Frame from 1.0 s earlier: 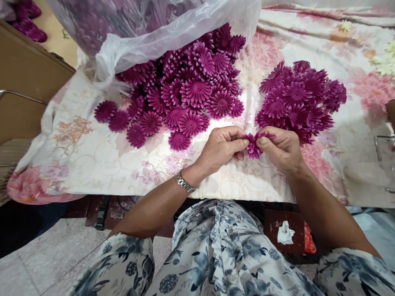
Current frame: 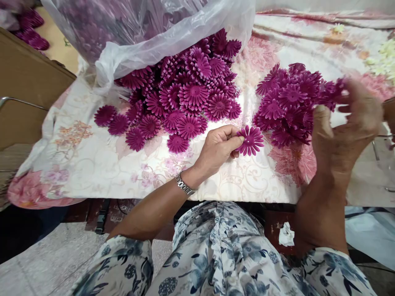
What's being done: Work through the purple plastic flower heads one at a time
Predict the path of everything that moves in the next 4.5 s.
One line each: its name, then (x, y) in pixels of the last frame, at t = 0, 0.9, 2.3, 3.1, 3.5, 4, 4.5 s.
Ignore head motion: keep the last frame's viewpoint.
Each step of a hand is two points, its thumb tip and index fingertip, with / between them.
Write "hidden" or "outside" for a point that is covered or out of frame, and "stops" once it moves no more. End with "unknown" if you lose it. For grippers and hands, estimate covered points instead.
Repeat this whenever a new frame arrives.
left hand: (245, 138)/(239, 142) (251, 140)/(250, 145) (248, 140)/(243, 140) stops
right hand: (311, 112)/(335, 85) (254, 142)/(254, 143) (311, 117)/(348, 83) (248, 134)/(254, 149) (251, 135)/(255, 128) (245, 140)/(246, 141) (251, 138)/(252, 125)

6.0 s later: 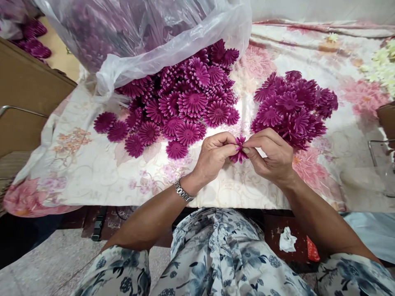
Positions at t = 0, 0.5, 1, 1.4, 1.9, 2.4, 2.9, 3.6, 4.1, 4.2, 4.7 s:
purple plastic flower head: (239, 150) (241, 149) (223, 147) (246, 145) (249, 146) (235, 134) (234, 141) (232, 152) (242, 142) (242, 140) (245, 140)
left hand: (239, 150)/(237, 152) (234, 147)/(230, 150) (222, 145)/(215, 142) (244, 144)/(234, 149) (243, 142)/(238, 151) (237, 141)/(230, 146) (240, 143)/(240, 143) (232, 154)/(243, 109) (240, 141)/(236, 139) (240, 140)/(235, 142) (244, 143)/(241, 143)
right hand: (245, 148)/(244, 148) (251, 148)/(250, 149) (265, 136)/(264, 138) (259, 138)/(247, 139) (250, 140)/(256, 150) (256, 141)/(262, 154) (273, 128)/(271, 129) (232, 151)/(233, 138) (247, 138)/(248, 122) (244, 140)/(245, 126) (247, 136)/(249, 147)

